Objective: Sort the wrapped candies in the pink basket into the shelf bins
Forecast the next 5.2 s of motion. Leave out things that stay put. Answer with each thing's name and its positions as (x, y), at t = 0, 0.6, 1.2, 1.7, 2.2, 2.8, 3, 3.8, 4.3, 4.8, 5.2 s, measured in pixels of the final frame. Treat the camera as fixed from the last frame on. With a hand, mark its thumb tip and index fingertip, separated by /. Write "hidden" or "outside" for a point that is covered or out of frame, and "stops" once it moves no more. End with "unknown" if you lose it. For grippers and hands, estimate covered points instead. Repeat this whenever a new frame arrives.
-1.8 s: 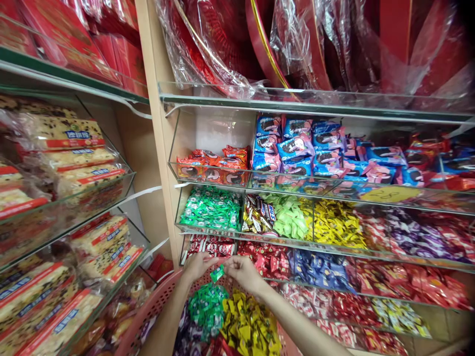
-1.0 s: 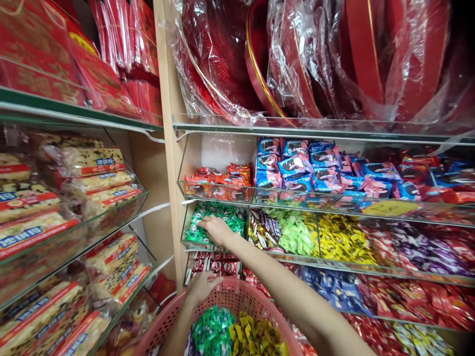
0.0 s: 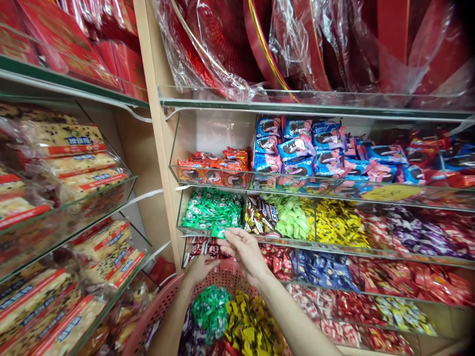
pink plastic basket: (212, 318) (210, 328) (211, 325) (211, 324) (214, 318) (214, 315) (214, 314) (215, 319) (212, 330) (212, 328) (215, 321)
green wrapped candy: hidden hidden hidden hidden hidden hidden hidden (214, 214) (215, 254) hidden hidden
right hand: (226, 232)/(226, 232) (229, 276)/(227, 270) (251, 290)/(249, 283) (238, 270)/(232, 267) (208, 217)/(207, 218) (207, 218)/(207, 219) (210, 211)/(208, 214) (214, 212)/(216, 211) (219, 256)/(219, 250) (220, 254)/(216, 253) (214, 224)/(218, 214)

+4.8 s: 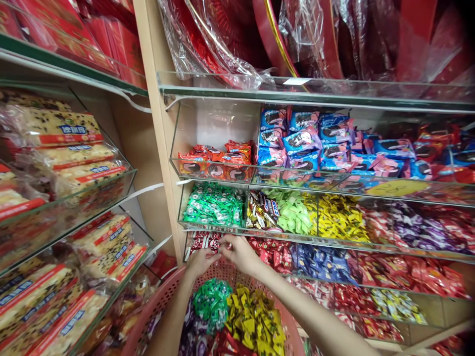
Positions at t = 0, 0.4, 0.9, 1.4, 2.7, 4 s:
pink plastic basket: (214, 318) (216, 312) (214, 314) (211, 320) (215, 303) (214, 304)
green wrapped candy: hidden hidden (213, 224) (225, 253) hidden hidden
right hand: (222, 248)/(217, 247) (216, 219)/(219, 208) (217, 225)/(213, 214) (225, 259)/(224, 240) (217, 214)/(214, 212) (228, 238)/(226, 239)

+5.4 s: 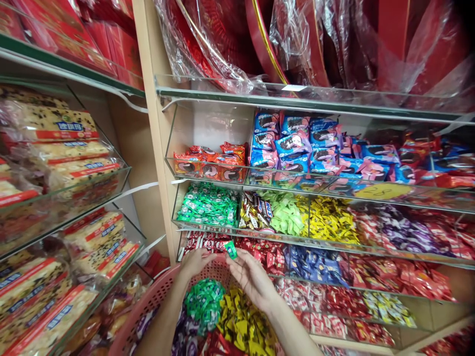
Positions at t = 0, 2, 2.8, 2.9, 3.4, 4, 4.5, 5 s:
pink plastic basket: (203, 316) (210, 315) (207, 320) (205, 322) (203, 330) (206, 327) (208, 316) (211, 302)
green wrapped candy: hidden hidden (221, 236) (224, 244) (234, 264) hidden hidden hidden

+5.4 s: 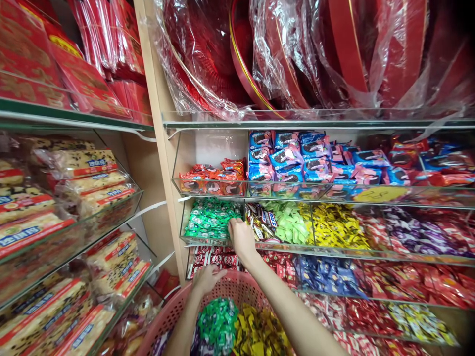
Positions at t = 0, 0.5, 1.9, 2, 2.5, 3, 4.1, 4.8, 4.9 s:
pink plastic basket: (223, 324) (221, 335) (222, 327) (222, 327) (222, 333) (219, 349) outside stops
green wrapped candy: hidden hidden hidden hidden (213, 236) (232, 277) (232, 292) hidden hidden
right hand: (231, 224)/(229, 226) (237, 246)/(236, 248) (228, 216)/(225, 217) (228, 213)/(225, 215) (213, 228)/(213, 228) (232, 281)/(229, 261) (234, 301)/(239, 262) (240, 307)/(234, 277) (236, 309)/(231, 278)

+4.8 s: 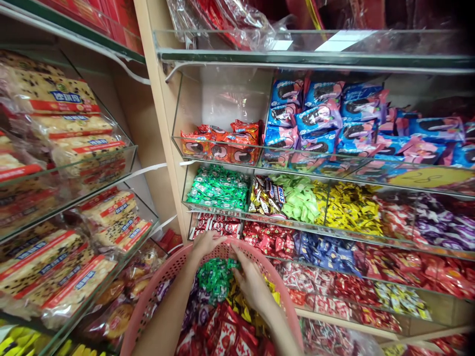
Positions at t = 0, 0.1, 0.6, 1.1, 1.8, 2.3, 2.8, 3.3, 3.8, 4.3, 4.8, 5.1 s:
pink plastic basket: (214, 305) (213, 303) (213, 299) (216, 289) (216, 284) (217, 286) (215, 287) (214, 291) (215, 292) (215, 291) (217, 284) (216, 285)
green wrapped candy: hidden hidden hidden hidden hidden (218, 206) (221, 218) (216, 226) (222, 251) hidden hidden hidden
right hand: (236, 269)/(233, 244) (232, 270)/(229, 245) (231, 264)/(232, 235) (225, 201)/(221, 201) (224, 190)/(221, 192) (226, 203)/(230, 203) (227, 213)/(229, 215) (218, 231)/(214, 225) (228, 254)/(220, 249) (222, 214)/(215, 211) (220, 196)/(217, 196) (221, 192)/(218, 191)

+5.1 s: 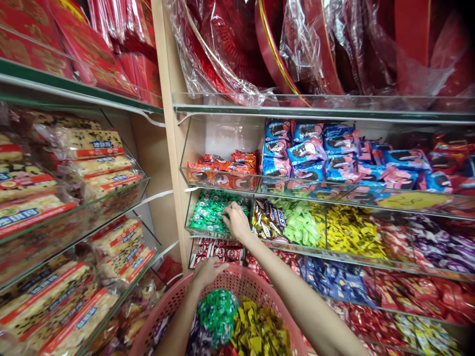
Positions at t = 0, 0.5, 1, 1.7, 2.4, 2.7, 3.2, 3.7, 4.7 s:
green wrapped candy: hidden hidden hidden hidden (218, 229) (226, 279) hidden hidden hidden
right hand: (225, 216)/(221, 215) (227, 217)/(223, 212) (224, 217)/(221, 216) (226, 212)/(223, 215) (226, 224)/(230, 225) (230, 287)/(234, 288) (227, 269)/(227, 270) (221, 220)/(217, 221) (235, 246)/(234, 235)

